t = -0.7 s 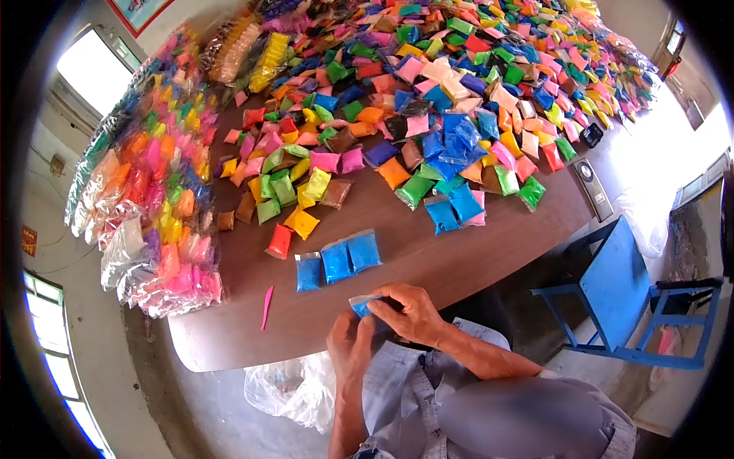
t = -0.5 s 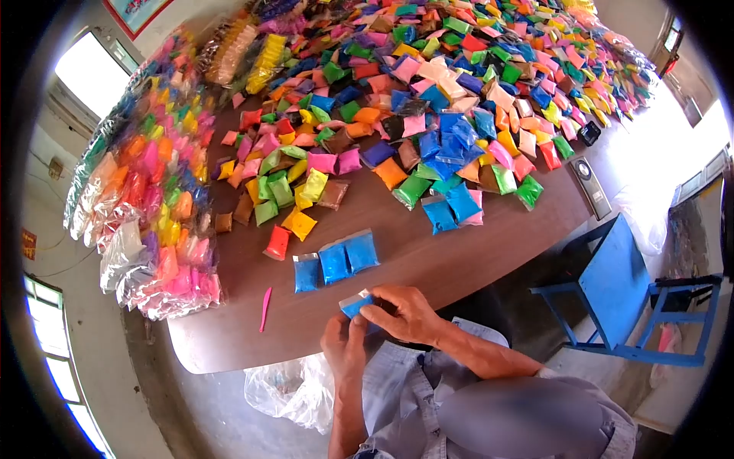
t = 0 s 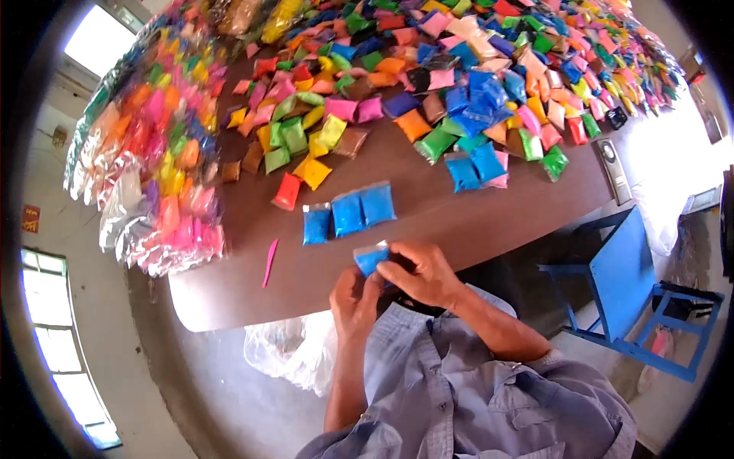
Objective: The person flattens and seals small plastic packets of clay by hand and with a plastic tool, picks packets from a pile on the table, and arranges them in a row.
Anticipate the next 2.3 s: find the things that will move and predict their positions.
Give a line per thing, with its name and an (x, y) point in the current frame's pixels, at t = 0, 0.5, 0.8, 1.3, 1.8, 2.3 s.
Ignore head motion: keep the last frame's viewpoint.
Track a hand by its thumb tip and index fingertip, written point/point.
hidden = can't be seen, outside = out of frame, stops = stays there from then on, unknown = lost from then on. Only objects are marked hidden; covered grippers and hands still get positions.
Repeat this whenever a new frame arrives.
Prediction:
small blue clay packet: (370, 259) (376, 262) (376, 271) (379, 279) (371, 265) (375, 257)
right hand: (383, 266)/(387, 261) (385, 262)/(385, 253) (384, 267)/(383, 260) (381, 273)/(378, 263) (382, 270)/(379, 253) (385, 267)/(380, 248)

